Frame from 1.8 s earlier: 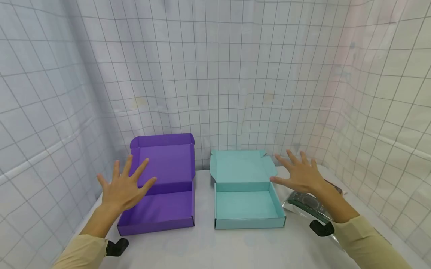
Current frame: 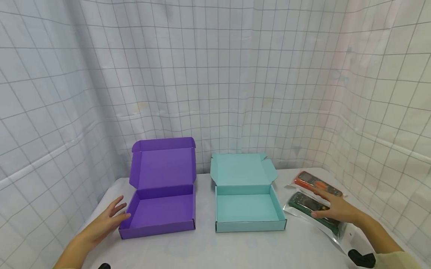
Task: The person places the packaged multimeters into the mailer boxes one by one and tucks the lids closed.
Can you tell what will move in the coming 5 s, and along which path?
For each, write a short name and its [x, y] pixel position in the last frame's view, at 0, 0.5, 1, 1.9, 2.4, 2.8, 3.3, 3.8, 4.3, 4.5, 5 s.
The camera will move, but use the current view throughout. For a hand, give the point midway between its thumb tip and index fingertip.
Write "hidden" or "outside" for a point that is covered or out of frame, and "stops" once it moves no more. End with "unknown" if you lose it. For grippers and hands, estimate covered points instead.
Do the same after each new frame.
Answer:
green multimeter in plastic bag: [316, 213] [316, 213] [316, 213] [312, 201] [297, 191] [286, 187] [275, 187] [264, 187] [251, 186] [245, 185] [231, 186]
right hand: [305, 200] [306, 207] [305, 210] [302, 198] [286, 189] [276, 186] [265, 186] [255, 186] [242, 185] [236, 184] [221, 185]

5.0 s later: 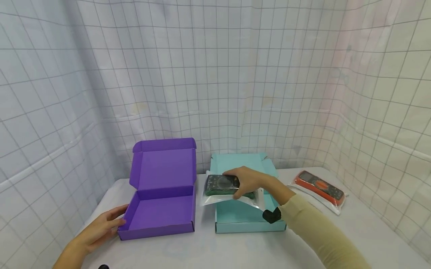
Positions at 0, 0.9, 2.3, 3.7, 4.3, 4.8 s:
green multimeter in plastic bag: [230, 187] [197, 189] [157, 208] [160, 211] stops
left hand: [122, 212] [121, 212] [121, 212] [122, 213] [121, 211] [119, 194]
right hand: [220, 185] [188, 188] [148, 206] [151, 211] [155, 198] [168, 183]

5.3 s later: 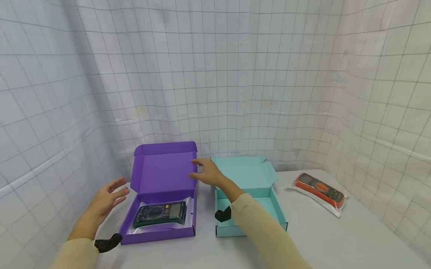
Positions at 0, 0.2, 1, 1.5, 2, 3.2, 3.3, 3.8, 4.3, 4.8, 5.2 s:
purple mailer box: [164, 197] [164, 197] [163, 198] [163, 197] [162, 198] [159, 206] [159, 205] [159, 207] [158, 210] [158, 213] [158, 214]
left hand: [123, 184] [123, 180] [130, 181] [129, 184] [129, 189] [120, 189] [119, 190] [112, 189] [113, 194] [114, 201] [118, 203]
right hand: [185, 167] [192, 163] [182, 171] [182, 173] [182, 177] [184, 189] [184, 186] [185, 177] [182, 185] [184, 192] [185, 195]

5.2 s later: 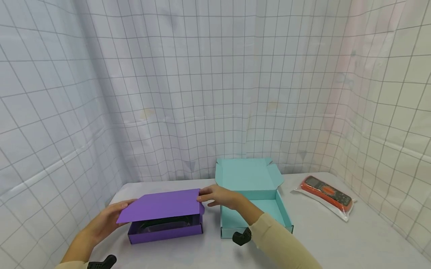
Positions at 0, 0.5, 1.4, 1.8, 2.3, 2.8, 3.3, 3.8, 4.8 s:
left hand: [126, 202] [127, 206] [130, 208] [131, 210] [131, 212] [130, 215] [127, 220] [122, 233] [125, 236]
right hand: [191, 196] [191, 200] [190, 205] [190, 208] [190, 210] [188, 214] [182, 217] stops

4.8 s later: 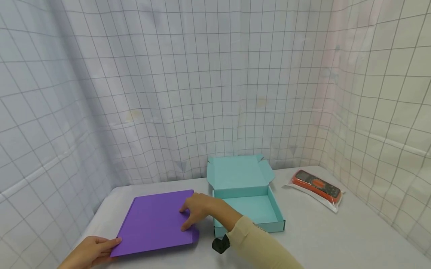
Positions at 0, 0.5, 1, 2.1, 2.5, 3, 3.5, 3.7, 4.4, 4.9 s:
left hand: [115, 245] [115, 244] [115, 238] [128, 235] [128, 236] [128, 237] [128, 237] [128, 237] [127, 236] [123, 235]
right hand: [174, 221] [174, 220] [177, 215] [184, 240] [183, 241] [184, 239] [184, 239] [186, 241] [181, 231] [181, 229]

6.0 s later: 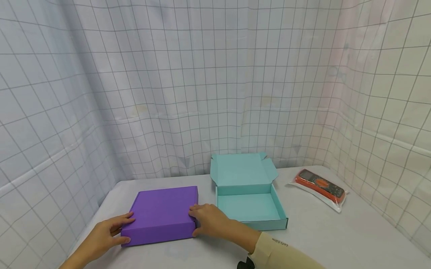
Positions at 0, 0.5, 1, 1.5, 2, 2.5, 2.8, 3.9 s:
purple mailer box: [163, 214] [163, 213] [163, 213] [163, 212] [158, 208] [154, 204] stops
left hand: [128, 228] [128, 228] [128, 228] [128, 228] [125, 222] [121, 219] [120, 218] [127, 204]
right hand: [183, 224] [184, 224] [183, 223] [183, 221] [178, 216] [173, 212] [172, 211] [180, 198]

